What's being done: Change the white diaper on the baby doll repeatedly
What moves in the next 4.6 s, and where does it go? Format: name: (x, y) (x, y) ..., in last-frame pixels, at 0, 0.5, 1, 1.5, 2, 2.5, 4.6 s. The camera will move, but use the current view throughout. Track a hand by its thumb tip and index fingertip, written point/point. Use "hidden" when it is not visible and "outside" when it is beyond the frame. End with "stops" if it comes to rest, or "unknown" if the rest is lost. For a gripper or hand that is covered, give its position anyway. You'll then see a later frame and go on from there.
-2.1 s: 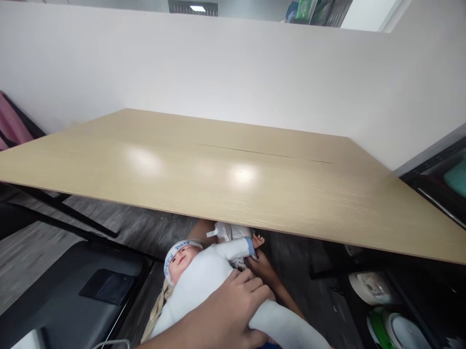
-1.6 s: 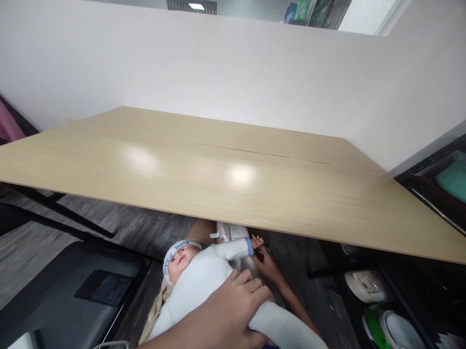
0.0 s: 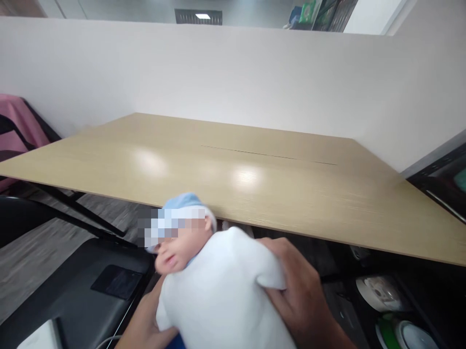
baby doll in white outfit: (226, 305) (258, 226) (252, 207) (248, 163) (247, 149) (248, 145) (246, 143)
white disposable diaper: (242, 230) (242, 230) hidden hidden hidden hidden (242, 255)
left hand: (198, 293)/(203, 250) (221, 204)/(222, 195) (220, 191)/(211, 186) (226, 156)/(220, 154) (224, 147)/(220, 140) (220, 145)/(218, 138) (239, 283)/(229, 267)
right hand: (265, 266)/(256, 247) (291, 206)/(291, 203) (287, 202)/(285, 197) (269, 163)/(274, 166) (270, 155)/(275, 153) (274, 152)/(278, 145) (257, 276)/(252, 273)

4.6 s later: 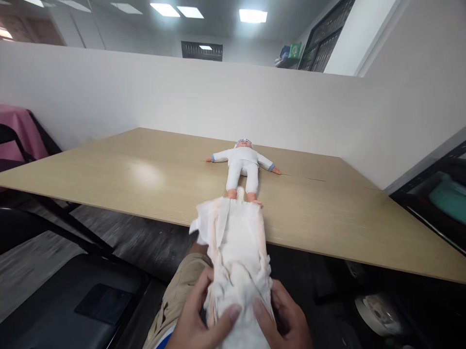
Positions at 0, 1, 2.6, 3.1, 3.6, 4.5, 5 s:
baby doll in white outfit: (243, 161) (243, 161) (239, 144) (237, 141) (237, 146) (242, 159) (241, 158)
white disposable diaper: (239, 267) (232, 258) (236, 220) (237, 200) (237, 183) stops
left hand: (235, 296)/(226, 281) (220, 266)/(216, 251) (257, 161)/(263, 154) (255, 152)/(262, 142) (253, 161)/(259, 152) (216, 190)/(228, 184) (225, 192)/(229, 187)
right hand: (253, 289)/(248, 287) (225, 229)/(226, 213) (231, 198)/(228, 187) unknown

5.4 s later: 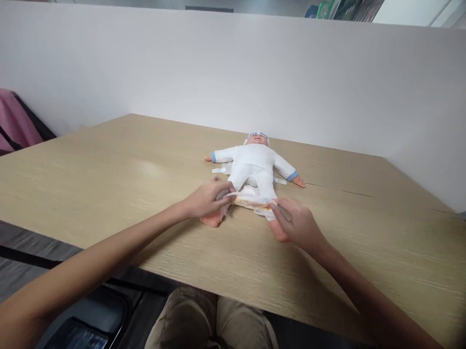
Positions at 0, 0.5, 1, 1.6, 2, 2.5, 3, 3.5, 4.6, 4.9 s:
baby doll in white outfit: (254, 164) (256, 162) (253, 179) stops
white disposable diaper: (249, 196) (254, 170) (251, 192) (253, 196) (252, 199) (250, 200) (251, 201) (250, 193) (250, 196) (250, 197)
left hand: (234, 197)/(232, 198) (250, 145)/(246, 151) (244, 165)/(234, 176) (267, 169)/(266, 170) (279, 195)/(273, 181) (274, 195)/(271, 181) (272, 194)/(276, 175) (221, 179)/(225, 170) (243, 166)/(237, 179) (237, 165)/(234, 168)
right hand: (272, 205)/(268, 208) (268, 153)/(269, 161) (269, 175)/(267, 178) (284, 201)/(291, 206) (285, 199)/(293, 211) (266, 174)/(272, 185) (270, 200)/(266, 178) (264, 185)/(257, 176) (234, 177)/(233, 164) (241, 172)/(235, 163)

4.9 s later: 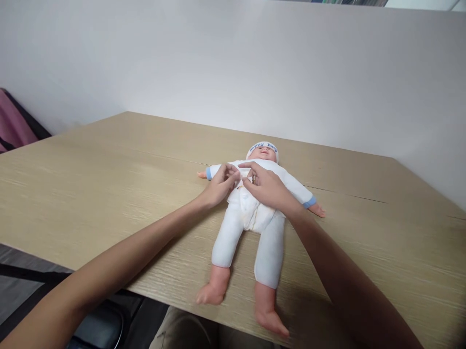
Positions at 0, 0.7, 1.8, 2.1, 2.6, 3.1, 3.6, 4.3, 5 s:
left hand: (241, 171)/(237, 174) (246, 235)/(243, 238) (249, 220)/(242, 220) (249, 219)/(241, 219) (246, 218)/(236, 212) (252, 221)/(243, 211) (246, 209)/(243, 209) (240, 208)/(238, 206) (233, 173)/(229, 163)
right hand: (245, 178)/(238, 168) (257, 242)/(254, 241) (256, 230)/(258, 221) (259, 226)/(266, 219) (272, 220)/(275, 219) (266, 223)/(265, 222) (266, 223)/(267, 222) (272, 224)/(271, 223) (284, 182)/(287, 178)

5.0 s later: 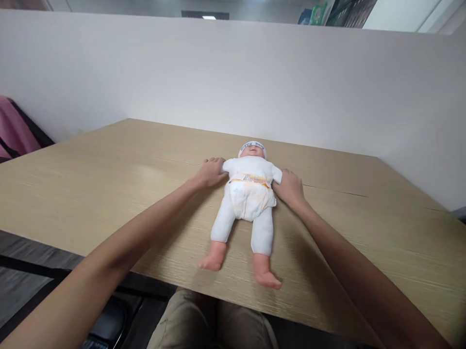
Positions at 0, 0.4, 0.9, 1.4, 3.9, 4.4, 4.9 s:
baby doll in white outfit: (250, 184) (281, 245) outside outside outside outside outside
white disposable diaper: (250, 198) (250, 198) (250, 198) outside hidden hidden (233, 298)
left hand: (228, 172)/(224, 164) (226, 231)/(216, 208) unknown
right hand: (274, 179)/(277, 176) (292, 209)/(283, 196) outside outside unknown

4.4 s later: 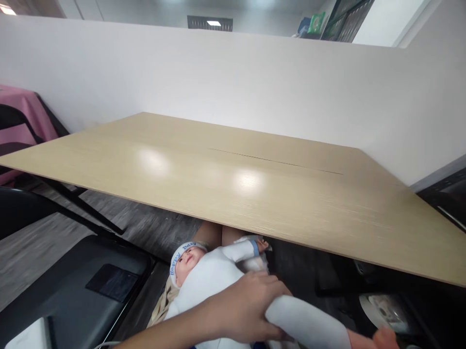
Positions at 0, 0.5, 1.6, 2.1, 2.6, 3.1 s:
baby doll in white outfit: (215, 301) (218, 305) (198, 315) (278, 278) (258, 223) (252, 184)
left hand: outside/(296, 305) outside/(284, 325) unknown

